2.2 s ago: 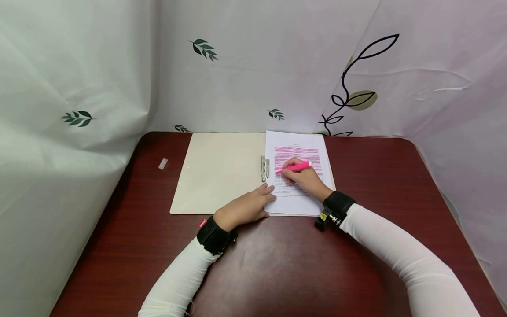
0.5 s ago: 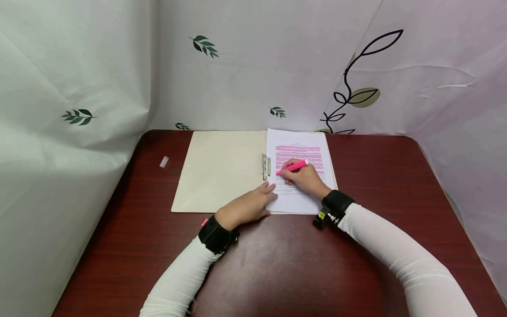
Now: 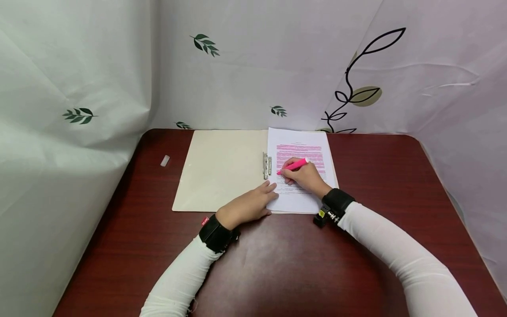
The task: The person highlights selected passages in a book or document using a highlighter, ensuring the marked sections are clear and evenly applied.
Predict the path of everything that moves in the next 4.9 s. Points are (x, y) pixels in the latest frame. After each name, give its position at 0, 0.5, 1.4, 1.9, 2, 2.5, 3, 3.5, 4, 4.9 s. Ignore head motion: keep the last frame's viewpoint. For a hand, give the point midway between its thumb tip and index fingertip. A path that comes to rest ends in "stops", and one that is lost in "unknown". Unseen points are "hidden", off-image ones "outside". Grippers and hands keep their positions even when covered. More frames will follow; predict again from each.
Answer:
pink highlighter: (295, 166) (295, 166) (296, 165) (298, 165) (298, 166) (299, 166) (301, 165) (303, 165) stops
right hand: (279, 172) (279, 172) (281, 173) (283, 173) (283, 172) (284, 172) (287, 173) (288, 172) stops

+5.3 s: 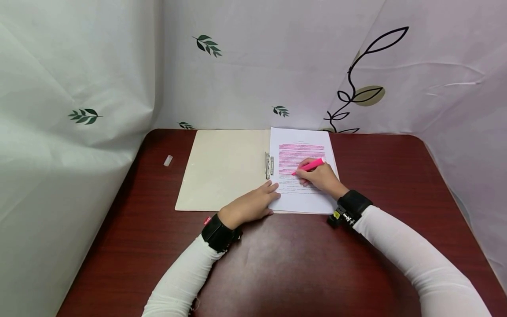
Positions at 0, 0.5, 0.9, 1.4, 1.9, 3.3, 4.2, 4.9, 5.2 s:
pink highlighter: (310, 166) (312, 166) (313, 167) (315, 167) (318, 167) (325, 167) (329, 168) stops
right hand: (296, 173) (297, 173) (299, 173) (301, 174) (304, 174) (309, 174) (313, 174) stops

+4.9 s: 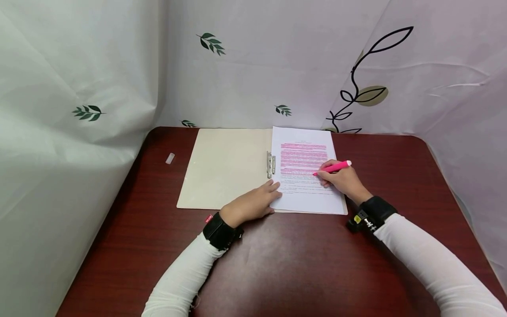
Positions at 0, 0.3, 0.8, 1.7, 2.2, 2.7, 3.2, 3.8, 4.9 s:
pink highlighter: (334, 167) (334, 168) (335, 168) (338, 168) (340, 169) (343, 169) (347, 170) (351, 169) (358, 160)
right hand: (318, 173) (318, 174) (320, 173) (322, 174) (325, 174) (326, 174) (331, 174) (334, 174) (341, 158)

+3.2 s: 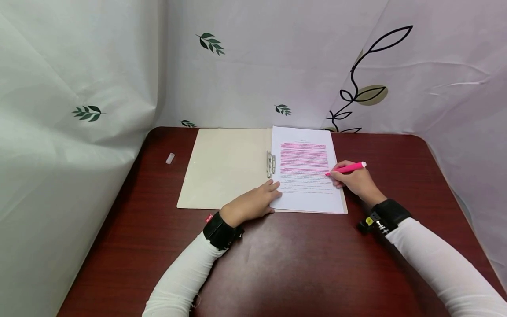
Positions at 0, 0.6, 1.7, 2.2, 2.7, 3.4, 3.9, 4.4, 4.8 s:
pink highlighter: (347, 169) (350, 169) (358, 159) (342, 150) (309, 158) (299, 165) stops
right hand: (331, 173) (334, 173) (341, 157) (323, 150) (294, 161) (285, 171) stops

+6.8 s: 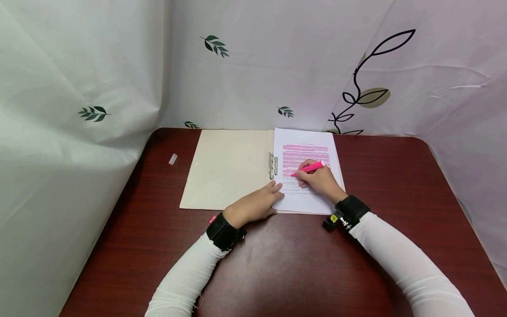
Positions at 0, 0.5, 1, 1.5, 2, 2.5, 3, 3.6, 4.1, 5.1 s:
pink highlighter: (309, 168) (311, 169) (314, 169) (316, 169) (317, 169) (319, 169) (320, 170) (322, 169) (323, 170) (327, 170)
right hand: (296, 174) (298, 174) (300, 174) (302, 174) (304, 174) (306, 175) (307, 175) (308, 174) (309, 175) (313, 175)

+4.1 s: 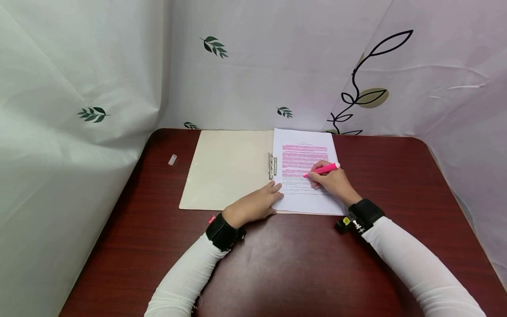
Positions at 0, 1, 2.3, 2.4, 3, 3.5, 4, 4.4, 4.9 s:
pink highlighter: (322, 170) (326, 170) (330, 171) (330, 171) (333, 171) (335, 171) (337, 171) stops
right hand: (309, 175) (312, 175) (316, 175) (316, 175) (319, 176) (321, 176) (323, 176) stops

